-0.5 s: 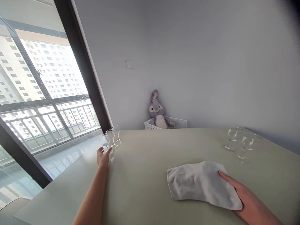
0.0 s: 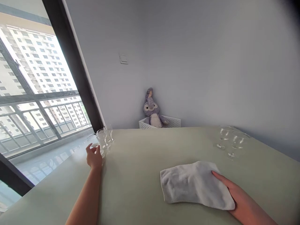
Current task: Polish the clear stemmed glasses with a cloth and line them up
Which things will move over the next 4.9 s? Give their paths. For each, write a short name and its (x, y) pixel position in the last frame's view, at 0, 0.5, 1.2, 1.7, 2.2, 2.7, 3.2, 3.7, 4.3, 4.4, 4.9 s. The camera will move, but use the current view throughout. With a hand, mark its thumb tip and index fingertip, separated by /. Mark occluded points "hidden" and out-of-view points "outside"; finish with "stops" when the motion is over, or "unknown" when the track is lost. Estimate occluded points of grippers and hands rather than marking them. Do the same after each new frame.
light gray cloth: (196, 184) outside (202, 166) (195, 185) outside outside outside (234, 211) outside outside outside
clear stemmed glass: (94, 145) (136, 135) (178, 165) (178, 186) (210, 218) outside outside (205, 200) outside outside (231, 220)
left hand: (99, 146)/(92, 144) (137, 142)/(133, 133) (172, 169)/(174, 157) (177, 197)/(181, 192) outside (187, 214)/(211, 204) outside (179, 196)/(196, 183) outside outside (197, 198)/(224, 190)
right hand: (212, 175)/(206, 170) outside/(292, 153) (200, 161)/(191, 162) (207, 211)/(208, 211) (246, 216)/(245, 199) outside unknown

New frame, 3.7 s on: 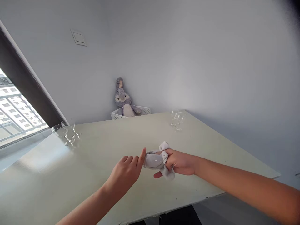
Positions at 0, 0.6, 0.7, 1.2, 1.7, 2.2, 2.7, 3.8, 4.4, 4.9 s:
light gray cloth: (161, 160) (180, 196) (174, 185) (174, 162) (160, 140) (149, 147) (154, 165) (147, 144) (156, 147) (152, 133)
clear stemmed glass: (150, 161) (155, 206) (152, 193) (153, 164) (149, 146) (147, 147) (150, 153) (150, 159) (151, 151) (143, 142)
left hand: (132, 164)/(145, 152) (147, 221)/(135, 221) (152, 214)/(142, 215) (139, 160)/(151, 148) (142, 148)/(142, 152) (140, 148)/(140, 153) (143, 151)/(142, 159) (151, 166)/(151, 180) (155, 156)/(152, 165) (146, 145)/(149, 151)
right hand: (167, 170)/(150, 159) (157, 176)/(167, 182) (158, 172)/(164, 180) (180, 172)/(173, 161) (163, 156)/(149, 148) (150, 156)/(145, 144) (156, 165)/(152, 157) (166, 146)/(150, 134) (161, 156)/(158, 153) (157, 127)/(152, 131)

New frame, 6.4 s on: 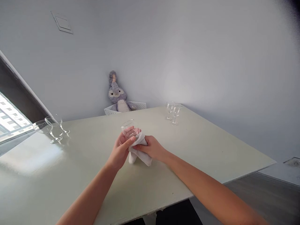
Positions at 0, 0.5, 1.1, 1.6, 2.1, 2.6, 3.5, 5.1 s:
light gray cloth: (140, 151) (140, 156) (140, 162) (143, 169) (142, 140) (143, 141) (143, 156) (139, 159)
clear stemmed glass: (131, 133) (130, 136) (130, 139) (131, 144) (122, 132) (115, 132) (135, 140) (154, 132)
left hand: (134, 136)/(134, 127) (137, 137)/(129, 125) (135, 142)/(132, 126) (133, 149)/(134, 129) (130, 133)/(120, 120) (130, 136)/(115, 121) (143, 145)/(134, 127) (160, 141)/(157, 119)
right hand: (134, 147)/(136, 147) (134, 147)/(138, 151) (131, 149)/(134, 153) (131, 158)/(132, 159) (141, 134)/(138, 137) (143, 131)/(139, 133) (134, 143)/(138, 146) (139, 137)/(140, 138)

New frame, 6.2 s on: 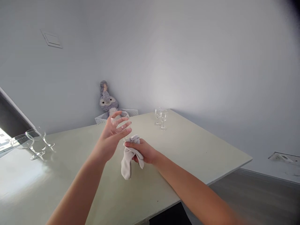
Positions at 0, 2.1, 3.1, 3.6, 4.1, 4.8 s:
light gray cloth: (131, 156) (230, 205) (103, 182) (102, 180) (100, 178) (138, 132)
clear stemmed glass: (121, 126) (169, 124) stops
clear stemmed glass: (26, 146) (26, 146) (26, 146) (23, 149) (22, 149) (116, 144)
left hand: (128, 128)/(121, 113) (176, 127)/(169, 123) (59, 161)/(60, 153) (29, 151)/(23, 152) (31, 149)/(24, 149) (110, 152)/(115, 146)
right hand: (126, 143)/(130, 150) (246, 192)/(228, 192) (117, 163)/(117, 161) (117, 161)/(114, 164) (117, 160)/(113, 162) (135, 135)/(134, 136)

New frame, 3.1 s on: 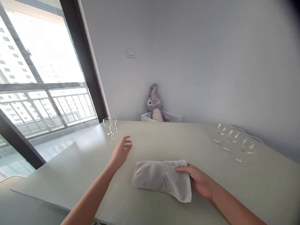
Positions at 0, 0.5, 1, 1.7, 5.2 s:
light gray cloth: (163, 179) (162, 177) (161, 174) (203, 145) outside
clear stemmed glass: (108, 125) (107, 126) (107, 125) (175, 148) outside
left hand: (131, 144)/(130, 138) (109, 128)/(106, 127) (110, 127)/(107, 126) (169, 154)/(171, 149) outside
right hand: (177, 168)/(175, 166) (177, 165)/(172, 167) (176, 164)/(172, 165) (202, 148)/(194, 146) outside

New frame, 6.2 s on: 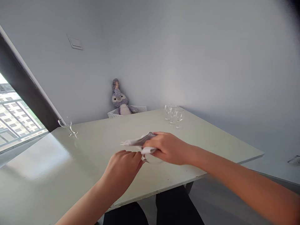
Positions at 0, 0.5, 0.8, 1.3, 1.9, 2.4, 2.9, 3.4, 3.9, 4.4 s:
light gray cloth: (144, 146) (150, 146) (154, 132) (143, 140) (146, 134) (153, 148) (137, 154) (142, 190) (145, 186) (135, 171)
clear stemmed glass: (146, 154) (142, 143) (143, 149) (145, 147) (141, 148) (130, 139) (135, 136) (132, 152) (135, 147) (128, 142)
left hand: (140, 159)/(139, 163) (138, 154)/(138, 153) (142, 160)/(138, 170) (147, 161)/(141, 170) (143, 158)/(140, 169) (135, 147)/(136, 140) (137, 153)/(133, 136) (125, 149)/(135, 134) (133, 147)/(136, 133) (131, 140)/(127, 129)
right hand: (150, 152)/(148, 157) (156, 144)/(150, 141) (144, 153)/(136, 145) (155, 133)/(145, 136) (138, 154)/(128, 147) (164, 140)/(149, 133) (137, 152)/(135, 152) (139, 170)/(146, 173) (141, 167)/(148, 171) (139, 161)/(140, 163)

